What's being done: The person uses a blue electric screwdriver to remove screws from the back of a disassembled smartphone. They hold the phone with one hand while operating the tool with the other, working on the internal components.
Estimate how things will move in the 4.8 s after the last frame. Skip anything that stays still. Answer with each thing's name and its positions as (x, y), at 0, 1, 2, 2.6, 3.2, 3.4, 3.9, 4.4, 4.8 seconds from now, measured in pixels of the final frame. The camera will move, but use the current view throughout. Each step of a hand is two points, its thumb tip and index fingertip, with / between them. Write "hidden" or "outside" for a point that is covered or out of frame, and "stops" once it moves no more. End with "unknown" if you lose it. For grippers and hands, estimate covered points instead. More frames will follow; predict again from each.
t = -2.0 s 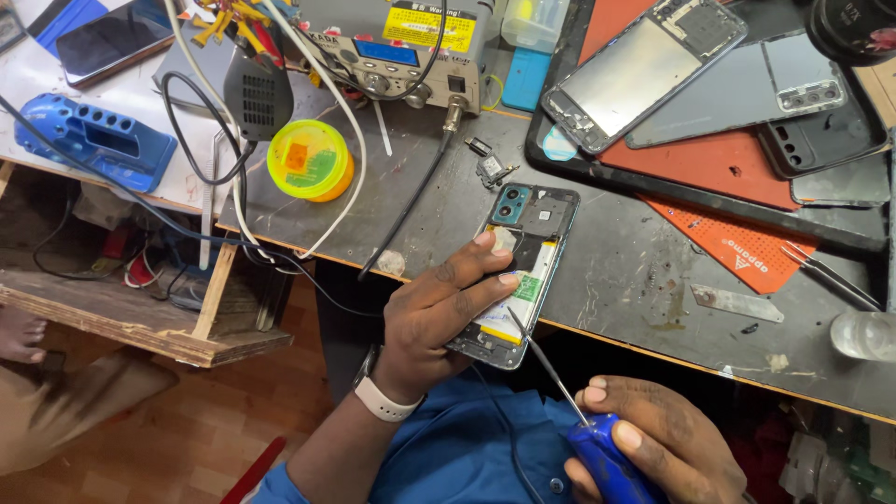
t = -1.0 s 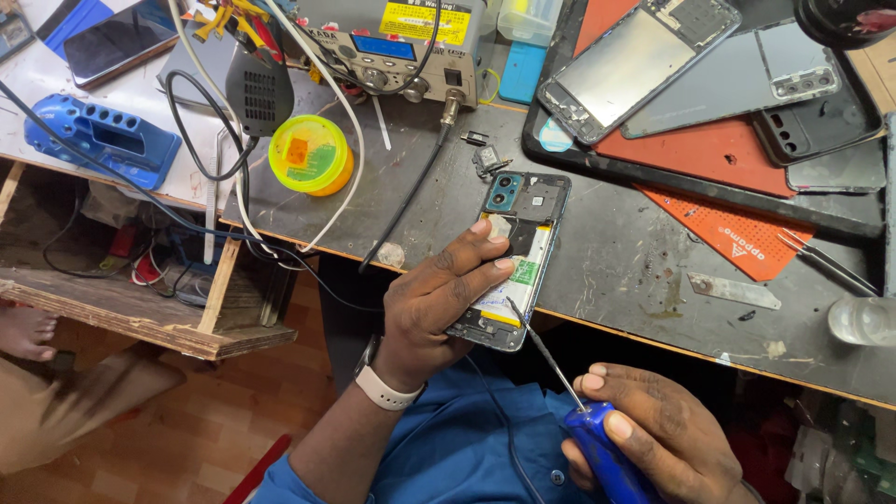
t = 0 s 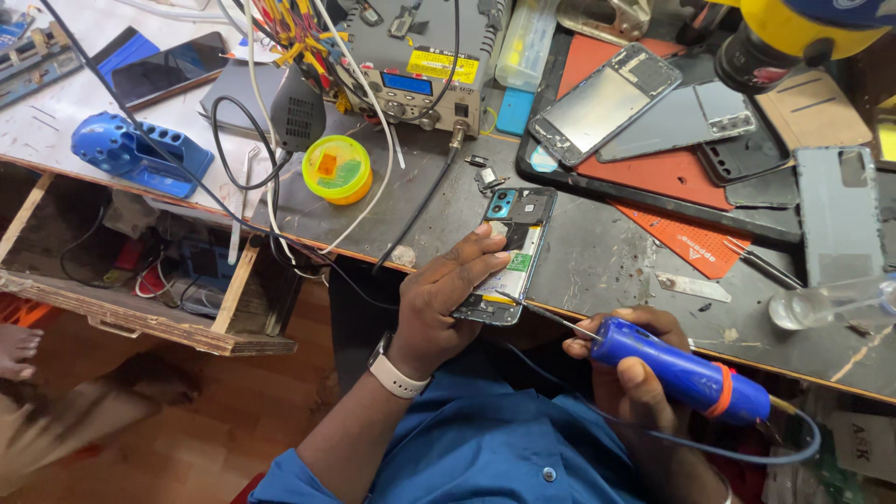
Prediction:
blue corded tool with metal tip and orange band: (655, 364) (662, 362) (586, 438) (693, 430) (682, 379) (676, 376) (667, 385) (640, 417) (617, 421)
right hand: (631, 369)/(621, 315) (636, 365)/(632, 312) (541, 395)/(571, 374) (639, 411)/(675, 358) (651, 380)/(649, 331) (644, 376)/(646, 327) (622, 377)/(641, 328) (579, 401)/(615, 350) (562, 393)/(607, 354)

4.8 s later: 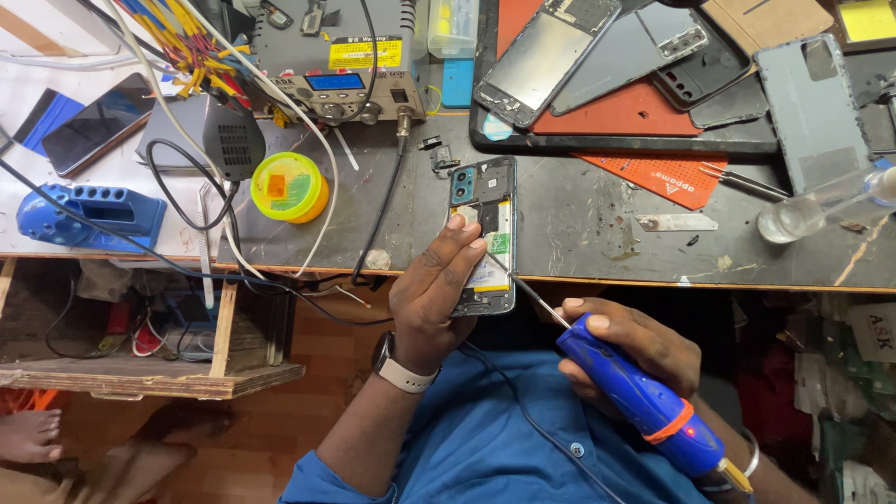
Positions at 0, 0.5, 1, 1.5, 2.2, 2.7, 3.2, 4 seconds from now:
blue corded tool with metal tip and orange band: (624, 381) (648, 362) (641, 362) (630, 365) (603, 364) (593, 370) (687, 336) (680, 344)
right hand: (566, 364)/(599, 316) (590, 361)/(610, 305) (580, 357)/(604, 305) (562, 351)/(592, 303) (550, 341)/(576, 312) (548, 341)/(565, 320) (630, 313)/(682, 269) (617, 339)/(636, 283)

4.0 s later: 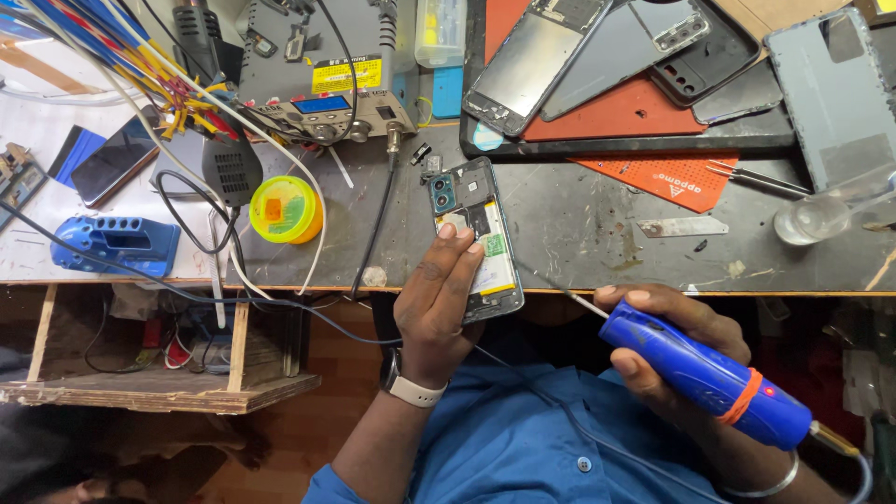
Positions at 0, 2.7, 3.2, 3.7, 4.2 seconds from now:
blue corded tool with metal tip and orange band: (683, 364) (516, 230) (505, 140) (537, 162) (494, 180)
opened smartphone with exposed battery and teal camera: (475, 239) hidden (492, 211) stops
flat metal cutter blade: (683, 225) hidden (622, 198) hidden hidden
left hand: (489, 276)/(476, 242) (572, 255)/(553, 208) (597, 142)/(568, 134) (620, 181)/(575, 140) (569, 188)/(539, 160)

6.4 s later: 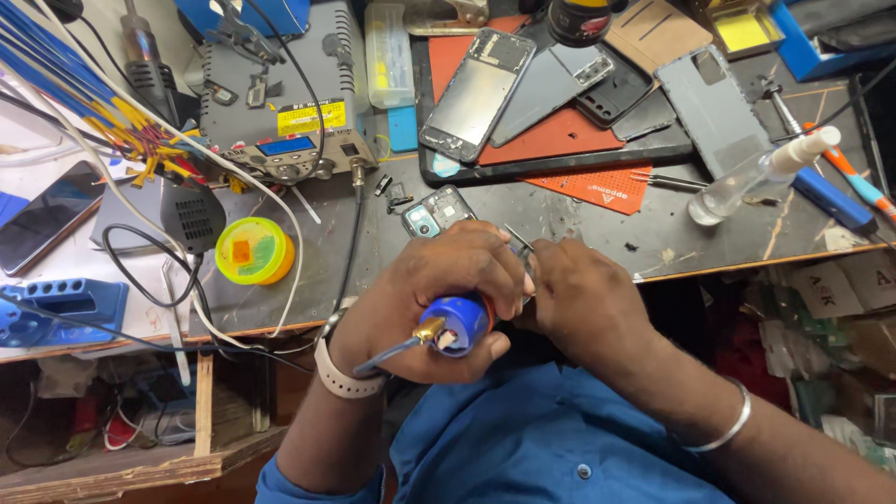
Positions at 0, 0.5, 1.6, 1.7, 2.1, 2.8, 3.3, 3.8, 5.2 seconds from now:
blue corded tool with metal tip and orange band: (462, 316) (469, 326) (496, 338) (502, 342) (503, 343) (473, 282) (504, 301) (471, 300) (481, 322)
flat metal cutter blade: (521, 241) (518, 239) (561, 244) (559, 245) (555, 240) (548, 231) (526, 229) (506, 227) (540, 244)
left hand: (499, 347)/(489, 318) (508, 359)/(495, 329) (530, 384)/(526, 351) (537, 387)/(533, 357) (542, 384)/(534, 356) (497, 307)/(443, 256) (552, 327)/(494, 286) (522, 335)/(455, 286) (523, 356)/(451, 312)
right hand: (530, 278)/(539, 255) (532, 290)/(535, 248) (590, 252)/(584, 237) (594, 248)/(585, 232) (606, 227)/(603, 215) (555, 237)/(560, 222) (530, 247)/(531, 240) (513, 264)/(518, 256) (545, 264)/(547, 245)

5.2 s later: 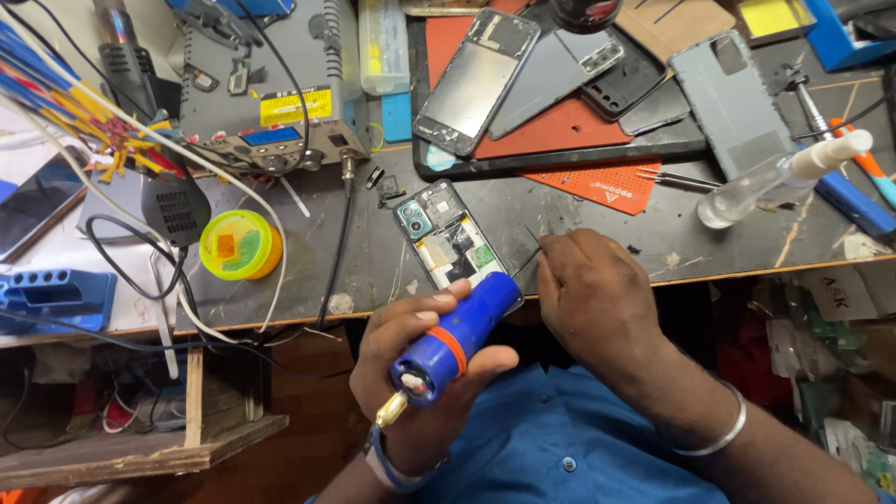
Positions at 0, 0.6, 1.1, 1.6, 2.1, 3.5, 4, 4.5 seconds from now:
blue corded tool with metal tip and orange band: (465, 326) (468, 311) (463, 318) (454, 301) (461, 302) (493, 327) (539, 404) (479, 343)
flat metal cutter blade: (536, 239) (518, 221) (518, 205) (550, 222) (508, 215) hidden hidden hidden
left hand: (509, 363)/(431, 316) (518, 332)/(442, 308) (499, 356)/(434, 315) (453, 332)/(428, 289) (464, 342)/(441, 295) (513, 383)/(472, 335) (539, 390)/(518, 361) (491, 403)/(464, 364)
right hand: (541, 261)/(543, 241) (528, 252)/(536, 255) (525, 238)/(531, 239) (552, 239)/(555, 225) (525, 251)/(524, 246) (550, 243)/(541, 236) unknown

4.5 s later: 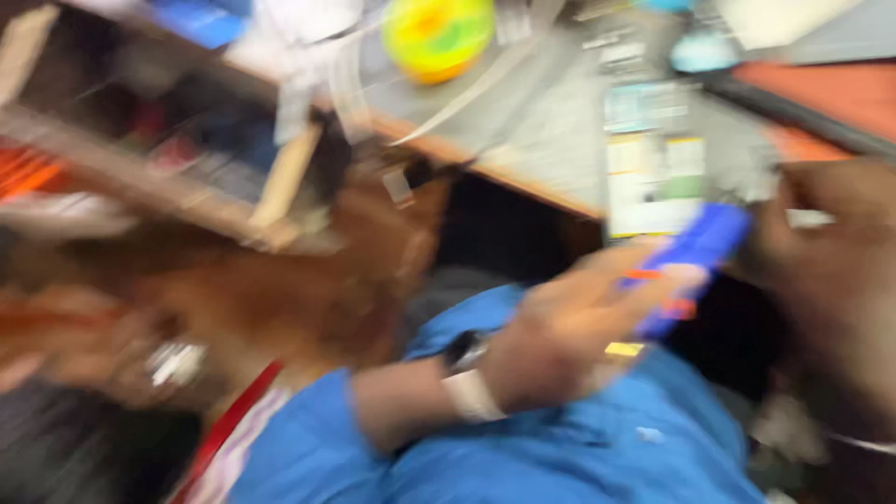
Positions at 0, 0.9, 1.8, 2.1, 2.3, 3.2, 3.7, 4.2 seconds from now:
blue corded tool with metal tip and orange band: (692, 266) (693, 273) (682, 276) (689, 264) (690, 259) (709, 252) (712, 256) (739, 260)
flat metal cutter blade: hidden (764, 184) (794, 179) (800, 173) (795, 168) (816, 162) (811, 156) (809, 156)
left hand: (644, 330)/(681, 277) (647, 334)/(714, 297) (633, 331)/(689, 314) (637, 306)/(693, 298) (648, 309)/(691, 294) (664, 300)/(716, 289) (671, 307)/(721, 296) (676, 315)/(752, 282)
right hand: (807, 159)/(816, 158) (777, 204)/(795, 196) (816, 184)/(823, 174) (825, 188)/(825, 172) (825, 183)/(823, 173) (826, 183)/(836, 179) (828, 180)/(834, 172) (823, 173)/(836, 164)

